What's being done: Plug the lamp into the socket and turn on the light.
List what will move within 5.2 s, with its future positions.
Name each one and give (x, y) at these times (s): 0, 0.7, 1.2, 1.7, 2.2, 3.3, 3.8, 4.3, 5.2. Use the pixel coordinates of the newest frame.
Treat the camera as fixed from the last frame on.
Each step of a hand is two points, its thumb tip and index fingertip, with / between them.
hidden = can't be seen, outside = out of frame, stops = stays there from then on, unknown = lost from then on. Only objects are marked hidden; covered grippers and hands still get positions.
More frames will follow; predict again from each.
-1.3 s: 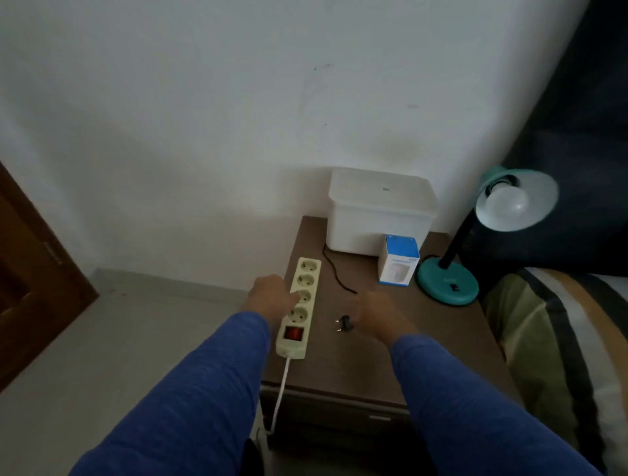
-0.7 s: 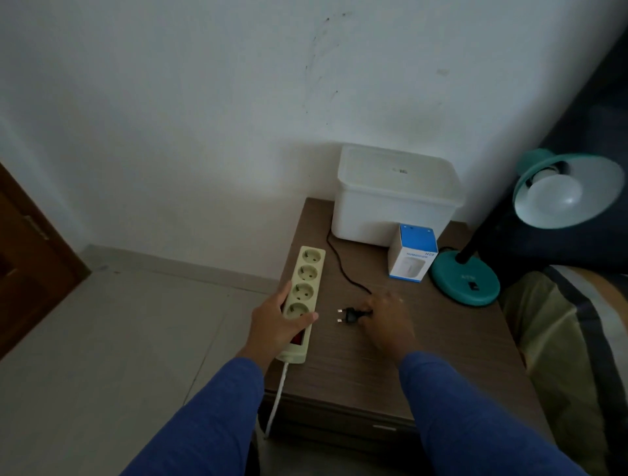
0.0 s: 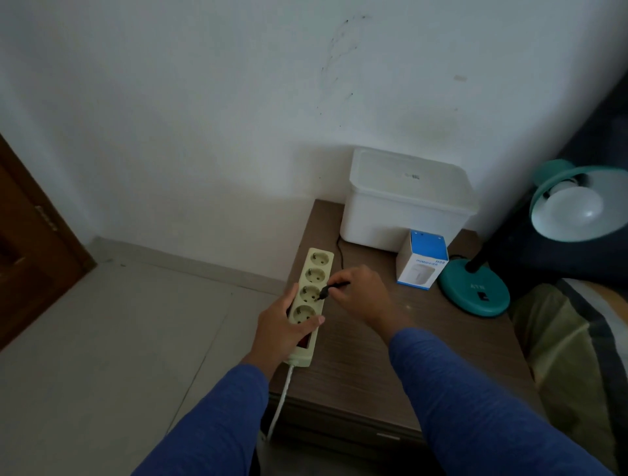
black lamp plug: (325, 292) (314, 294) stops
left hand: (324, 315)/(295, 280) (324, 316)/(296, 282) (323, 315)/(297, 280) (319, 314)/(297, 280) (320, 314)/(298, 279) (400, 282)/(386, 271) (473, 307)/(467, 282) (477, 318)/(464, 282) (475, 319)/(461, 285)
right hand: (330, 287)/(325, 284) (316, 284)/(317, 272) (314, 287)/(320, 281) (310, 285)/(315, 280) (308, 286)/(314, 281) (442, 311)/(447, 301) (492, 312)/(488, 292) (487, 312)/(484, 298) (484, 313)/(483, 298)

